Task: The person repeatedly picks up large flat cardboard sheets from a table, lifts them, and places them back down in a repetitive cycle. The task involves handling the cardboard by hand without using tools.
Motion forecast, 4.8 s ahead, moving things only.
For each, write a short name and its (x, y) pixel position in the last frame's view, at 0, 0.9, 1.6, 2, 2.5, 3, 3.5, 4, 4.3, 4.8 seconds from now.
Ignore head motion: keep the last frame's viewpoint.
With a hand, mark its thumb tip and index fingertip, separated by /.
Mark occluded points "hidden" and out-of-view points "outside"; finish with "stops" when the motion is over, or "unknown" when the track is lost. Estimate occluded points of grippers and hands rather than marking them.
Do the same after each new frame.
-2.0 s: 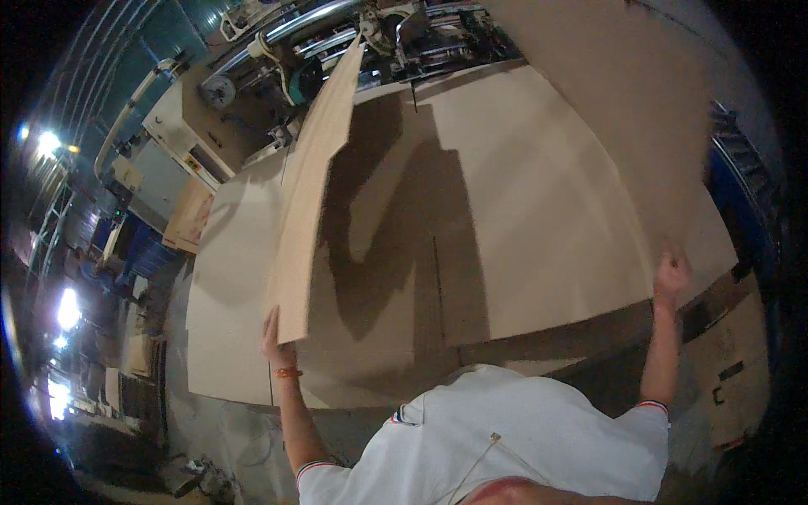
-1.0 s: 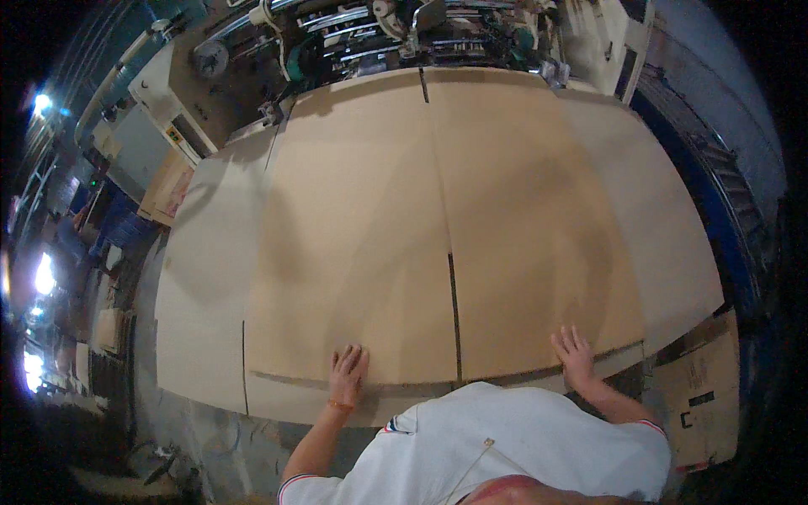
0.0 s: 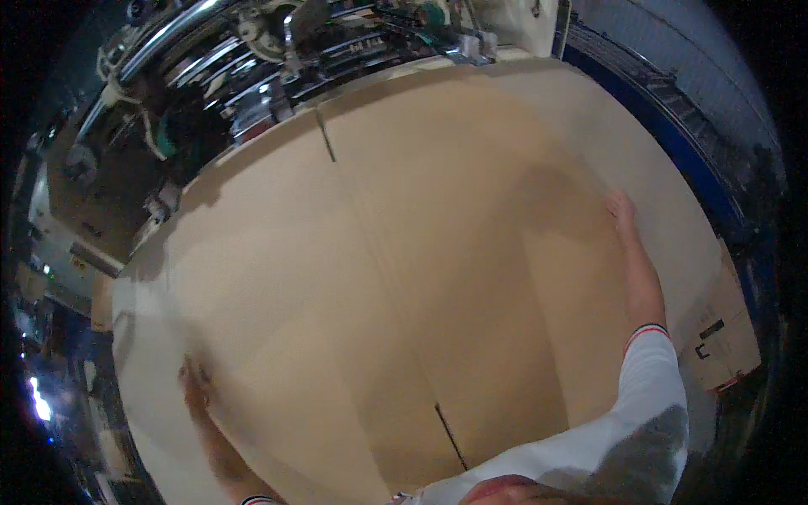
large slotted cardboard sheet: (391, 271) (373, 263) (364, 260) (347, 484) hidden outside (336, 503) outside outside (315, 281)
left hand: (185, 360)/(190, 359) (167, 360)/(180, 371) (147, 358)/(144, 364) (74, 423)/(62, 417) unknown
right hand: (621, 188)/(611, 190) (572, 144)/(578, 156) (617, 127)/(617, 139) (743, 111)/(726, 108) unknown

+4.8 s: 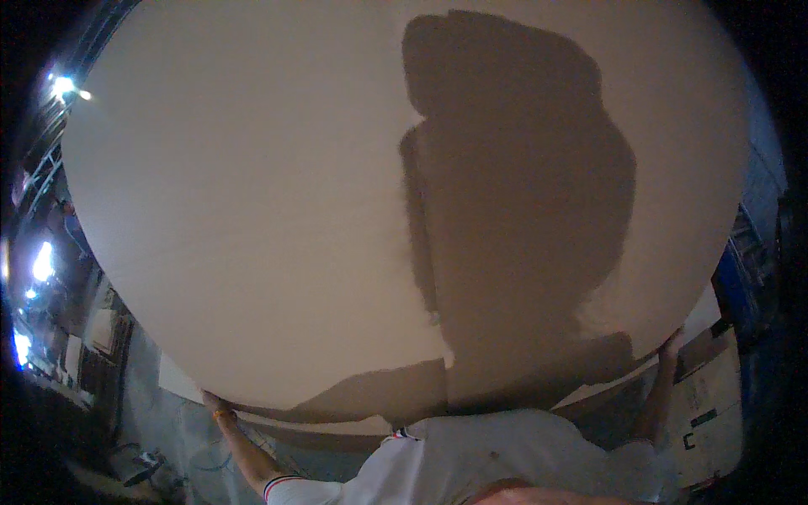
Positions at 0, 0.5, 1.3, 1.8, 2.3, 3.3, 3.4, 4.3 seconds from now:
large slotted cardboard sheet: (417, 202) (444, 210) (458, 293) (455, 306) (459, 295) (470, 254) (466, 250) (462, 189)
left hand: (202, 380)/(209, 373) (135, 309)/(144, 301) (348, 323)/(332, 307) (423, 400)/(413, 374) (388, 455)/(400, 421) (395, 415)/(410, 400) (393, 408)/(408, 393) (404, 341)/(418, 313)
right hand: (682, 322)/(673, 316) (718, 269)/(710, 264) (544, 297)/(553, 280) (492, 342)/(494, 326) (512, 458)/(523, 429) (590, 380)/(584, 369) (587, 374)/(579, 363) (571, 316)/(571, 304)

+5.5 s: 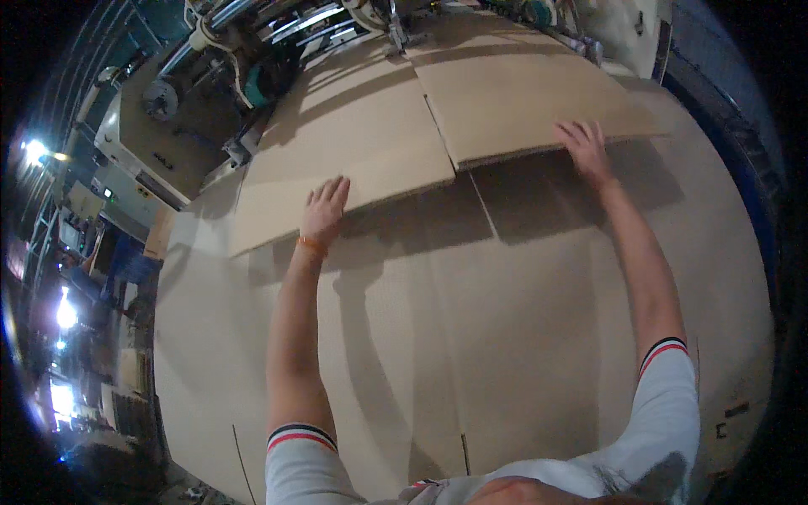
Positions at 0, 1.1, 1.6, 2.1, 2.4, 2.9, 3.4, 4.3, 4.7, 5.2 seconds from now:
large slotted cardboard sheet: (417, 107) (380, 58) (380, 58) (380, 58) (380, 58) hidden hidden hidden hidden hidden
large slotted cardboard sheet: (436, 290) (436, 290) (376, 360) (348, 358) (395, 307) (372, 378) (428, 296) (429, 367) (422, 306) (422, 319)
left hand: (343, 205)/(346, 179) (277, 454)/(259, 449) (243, 453)/(233, 462) (223, 471)/(226, 462) (196, 458)/(201, 452) outside/(235, 499) outside (213, 495)/(204, 488) (141, 474)/(134, 466) (108, 434)/(103, 425)
right hand: (570, 140)/(557, 125) (541, 382)/(543, 365) (631, 426)/(652, 417) (639, 408)/(644, 405) (638, 399)/(644, 396) (616, 402)/(623, 390) (427, 221)/(433, 230) (672, 383)/(690, 390) (671, 381)/(679, 380) (718, 397)/(708, 388)

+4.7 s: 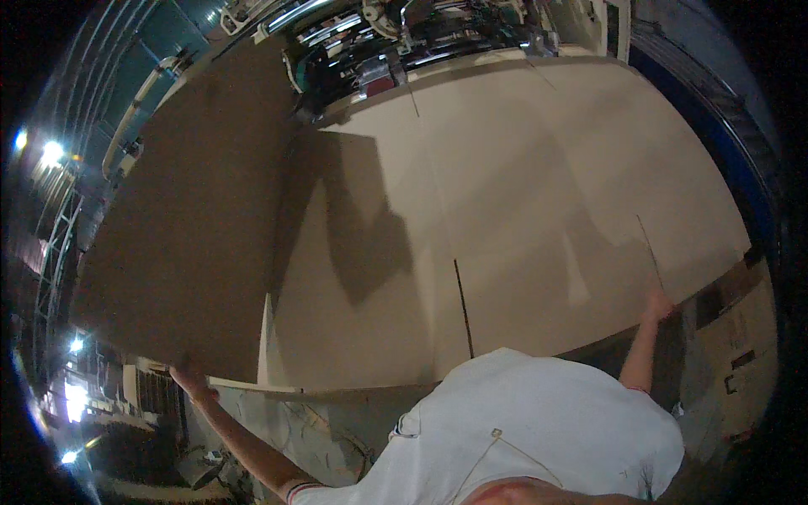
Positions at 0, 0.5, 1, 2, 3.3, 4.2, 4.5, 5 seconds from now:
large slotted cardboard sheet: (436, 215) (436, 206) (437, 208) (456, 226) (469, 185) (468, 204) (468, 215) (478, 249)
left hand: (189, 352)/(184, 346) (159, 329)/(153, 325) (175, 355)/(173, 346) (204, 360)/(194, 349) (442, 328)/(448, 307) (430, 360)/(437, 342) (427, 365)/(435, 349) (429, 409)/(435, 393)
right hand: (655, 288)/(664, 289) (702, 290)/(690, 284) (722, 252)/(715, 248) (739, 300)/(729, 305) (587, 289)/(576, 266) (587, 331)/(572, 313) (586, 339)/(568, 319) (587, 386)/(574, 369)

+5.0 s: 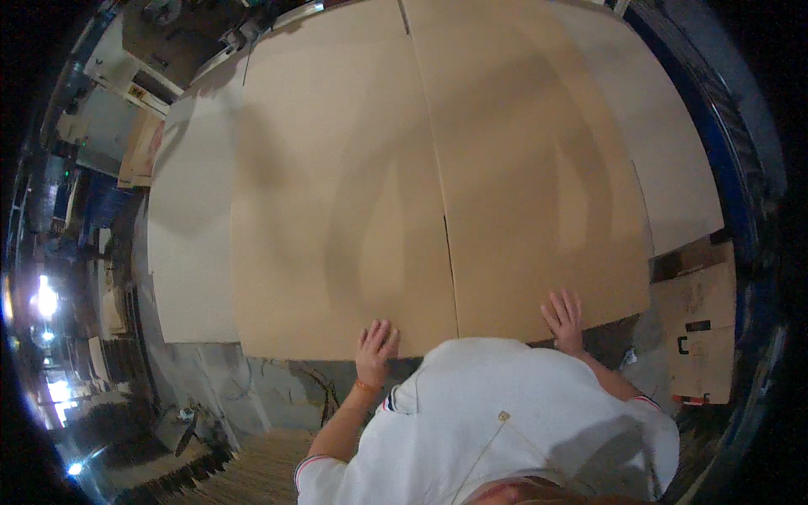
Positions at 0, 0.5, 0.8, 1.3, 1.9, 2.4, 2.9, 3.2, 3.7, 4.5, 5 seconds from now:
large slotted cardboard sheet: (439, 170) (441, 185) (435, 160) (428, 135) (410, 95) (423, 62) (407, 59) (405, 70) (407, 48) (369, 45) (424, 4)
left hand: (391, 348)/(397, 331) (402, 381)/(405, 367) (404, 378)/(405, 362) (406, 369)/(400, 350) (326, 258)/(299, 237) (143, 179)/(159, 172) (148, 190)/(157, 194) (153, 194)/(152, 197) (110, 212)/(119, 212) (127, 295)/(137, 273) (108, 222)/(112, 216)
right hand: (555, 328)/(544, 310) (550, 353)/(544, 343) (537, 348)/(539, 338) (533, 347)/(531, 335) (554, 325)/(559, 305) (683, 76)/(663, 78) (668, 64)/(671, 80) (659, 57)/(667, 77) (722, 81)/(710, 89) (741, 143)/(722, 123) (728, 83)/(718, 84)

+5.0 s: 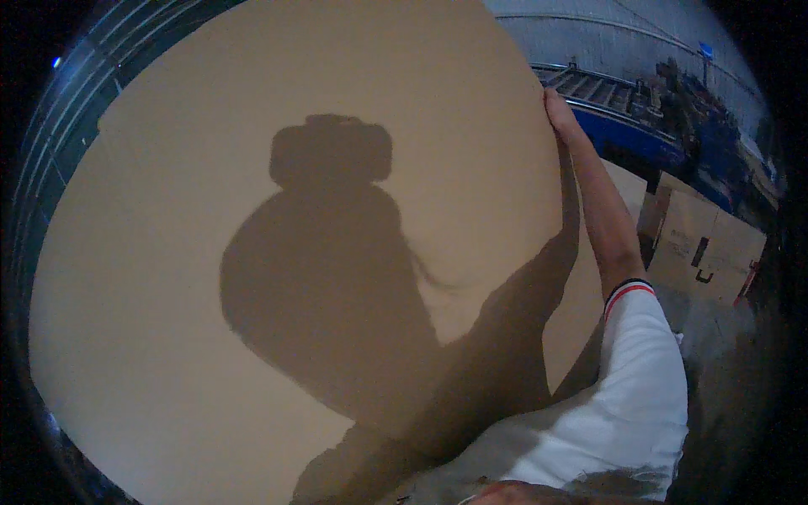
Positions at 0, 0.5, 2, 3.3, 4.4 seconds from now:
large slotted cardboard sheet: (316, 265) (272, 353) (383, 321) (391, 331) (370, 335)
left hand: (146, 470)/(146, 465) outside (328, 446)/(303, 449) (420, 480)/(400, 458) (391, 469)/(383, 461)
right hand: (542, 87)/(539, 97) (564, 102)/(549, 106) (475, 293)/(476, 272) (542, 387)/(531, 359) (559, 277)/(547, 259)

